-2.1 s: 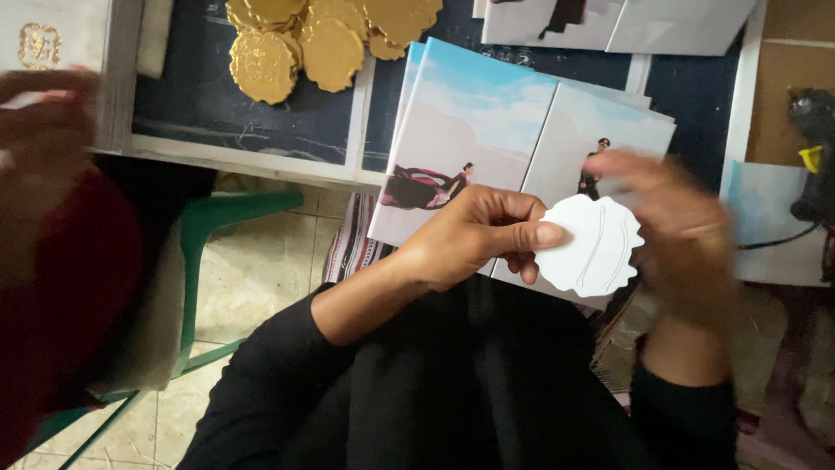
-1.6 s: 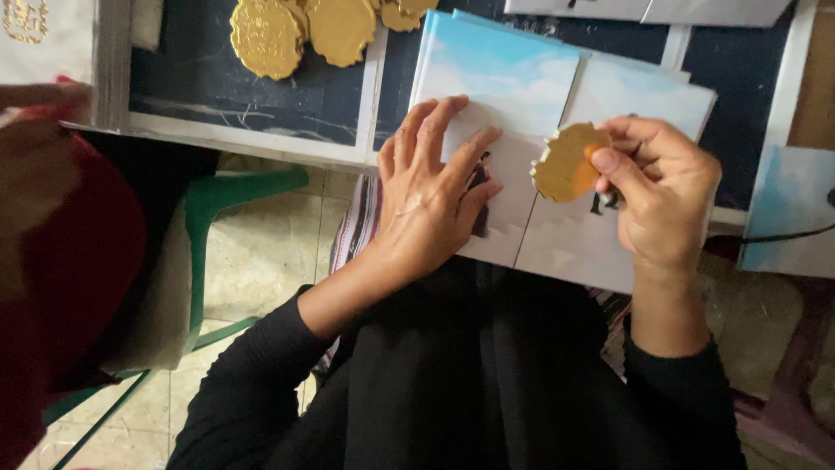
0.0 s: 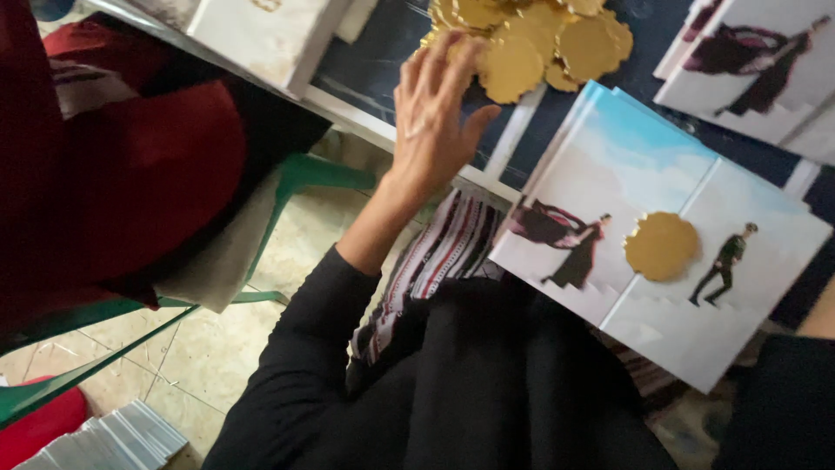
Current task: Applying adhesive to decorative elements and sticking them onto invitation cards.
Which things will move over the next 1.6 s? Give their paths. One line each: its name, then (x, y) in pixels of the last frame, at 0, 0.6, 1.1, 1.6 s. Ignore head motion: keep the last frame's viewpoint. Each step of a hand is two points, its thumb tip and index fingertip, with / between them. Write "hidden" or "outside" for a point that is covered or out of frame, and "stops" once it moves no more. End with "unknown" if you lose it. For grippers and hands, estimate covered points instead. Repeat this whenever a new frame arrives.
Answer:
invitation card with couple photo: (770, 78) (770, 78) (770, 78) (722, 238)
left hand: (497, 120)/(479, 51) (256, 155)/(174, 115) outside/(298, 466) (465, 120)/(435, 38)
right hand: (768, 29)/(809, 10) (342, 80)/(359, 65) (342, 253)/(364, 228) (808, 349)/(795, 315)

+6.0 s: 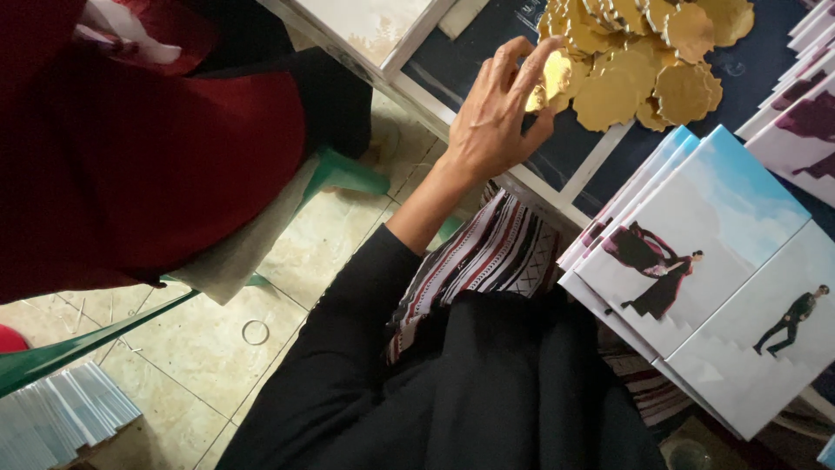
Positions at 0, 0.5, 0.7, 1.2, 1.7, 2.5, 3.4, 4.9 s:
gold scalloped seal: (551, 78) (505, 37) (579, 71) (707, 306) (714, 348) (720, 339) (716, 366) (669, 278)
left hand: (548, 108)/(552, 39) (496, 47)/(498, 39) (548, 90)/(557, 72) (708, 296)/(687, 290) (726, 335)/(699, 329) (718, 326)/(692, 319) (700, 340)/(686, 354) (603, 335)/(663, 279)

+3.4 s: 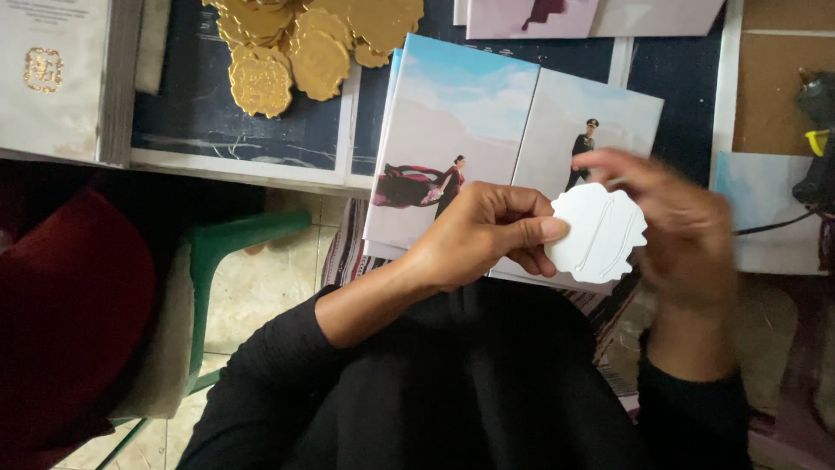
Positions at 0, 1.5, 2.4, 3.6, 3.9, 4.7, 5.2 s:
gray hot glue gun: (818, 131) hidden hidden hidden (673, 215) (708, 213) (728, 206)
gold scalloped seal: (595, 232) (526, 168) hidden hidden hidden hidden hidden
gold scalloped seal: (260, 82) (260, 82) (285, 63) (535, 187) (538, 204) (542, 213) (545, 220)
pinkish invitation card with couple photo: (594, 16) hidden (647, 119) (529, 169) stops
left hand: (556, 223)/(560, 239) (504, 254)/(517, 174) (319, 87)/(281, 63) (523, 179)/(525, 177) (528, 193)/(528, 192) (532, 205)/(529, 209) (533, 208)/(529, 221)
right hand: (648, 207)/(632, 177) (619, 87)/(634, 74) (745, 211)/(755, 189) unknown

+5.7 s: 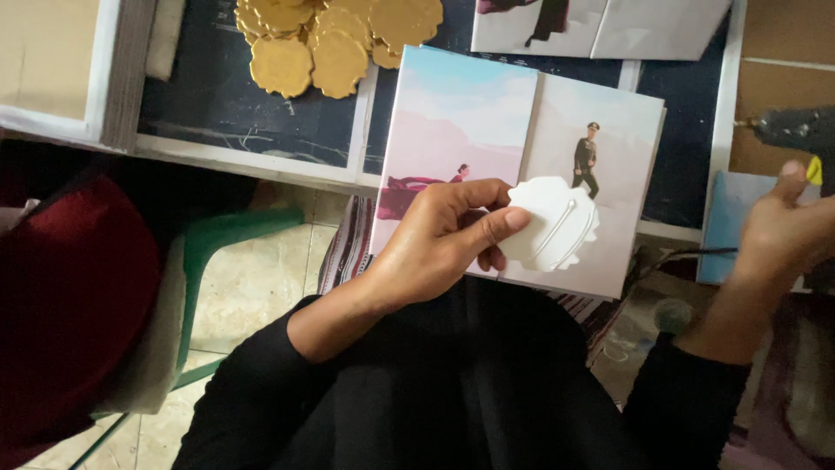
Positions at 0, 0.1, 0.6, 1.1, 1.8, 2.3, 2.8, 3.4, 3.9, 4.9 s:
gray hot glue gun: (802, 131) (794, 140) (794, 140) (794, 140) (794, 140) (794, 140) (794, 140) (794, 140) (742, 208) (726, 211)
gold scalloped seal: (551, 223) (558, 221) (573, 223) (538, 170) (532, 179) (532, 179) hidden hidden hidden hidden
gold scalloped seal: (280, 65) (280, 65) (280, 65) (280, 65) (280, 65) (280, 65) (294, 69) (343, 69) (530, 184) (545, 217)
invitation card with couple photo: (598, 25) (598, 25) (598, 25) (598, 25) (598, 25) (601, 93) (603, 141) (545, 173) stops
left hand: (524, 215)/(526, 229) (522, 214)/(529, 226) (531, 223)/(543, 240) (505, 270)/(524, 159) (510, 273)/(521, 173) (490, 224)/(488, 148) (330, 87)/(269, 42) (326, 89)/(346, 80) (522, 184)/(519, 192) (537, 213)/(532, 221)
right hand: (789, 174)/(812, 181) (790, 175)/(804, 188) (594, 198)/(582, 191) (556, 154)/(563, 143) unknown

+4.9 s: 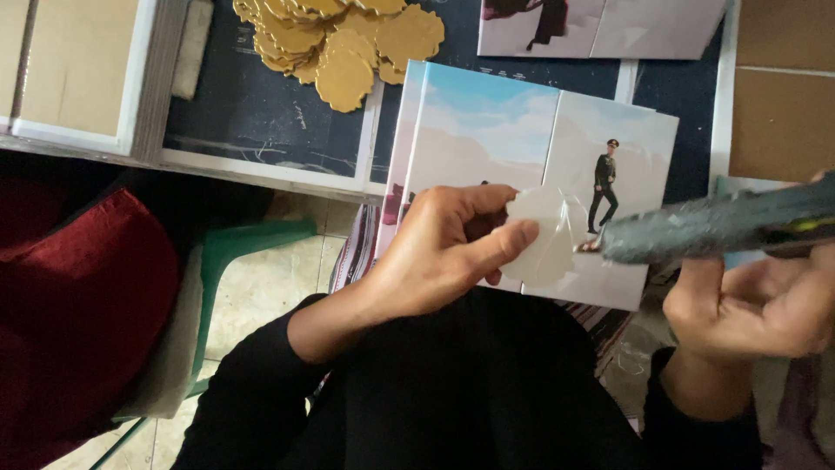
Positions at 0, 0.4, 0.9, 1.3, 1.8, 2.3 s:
gray hot glue gun: (724, 226) (718, 240) (789, 131) (805, 163) stops
gold scalloped seal: (543, 236) (544, 239) (552, 242) (574, 242) (592, 208) (542, 185)
left hand: (535, 228)/(530, 234) (536, 231)/(527, 241) (537, 238)/(530, 247) (535, 236)/(545, 249) (525, 224)/(525, 220) (511, 298)/(532, 198)
right hand: (717, 223)/(784, 200) (724, 234)/(771, 225) (786, 199)/(810, 207) (803, 193)/(813, 201) (619, 208)/(616, 204) (566, 177)/(570, 160)

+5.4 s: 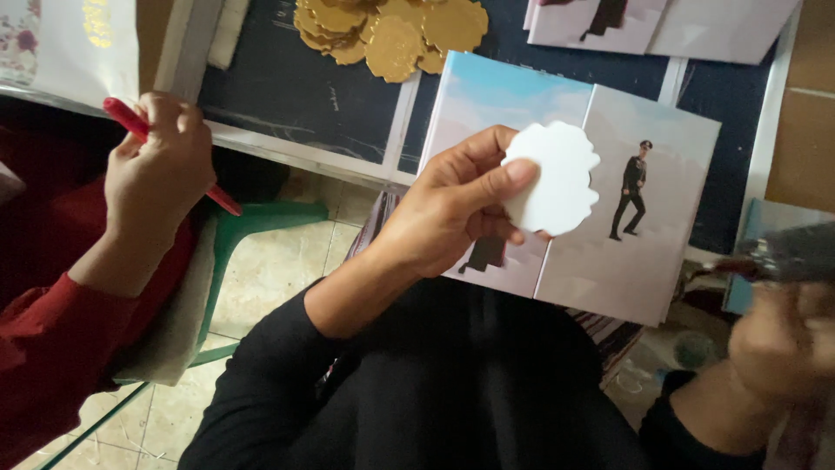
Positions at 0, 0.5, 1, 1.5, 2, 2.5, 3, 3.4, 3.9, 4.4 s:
gray hot glue gun: hidden hidden (712, 256) (690, 250) (708, 258) (718, 245) (786, 167) (811, 171) (811, 171) hidden
gold scalloped seal: (549, 179) (462, 201) (526, 226) (549, 246) (545, 247) (545, 255) (557, 248) (606, 266) (581, 183) (557, 193)
left hand: (527, 171)/(542, 174) (442, 217)/(435, 231) (516, 220)/(511, 208) (541, 233)/(539, 231) (536, 235)/(532, 234) (536, 240)/(536, 244) (541, 240)/(542, 242) (567, 248)/(563, 271) (507, 221)/(512, 182) (522, 283)/(549, 194)

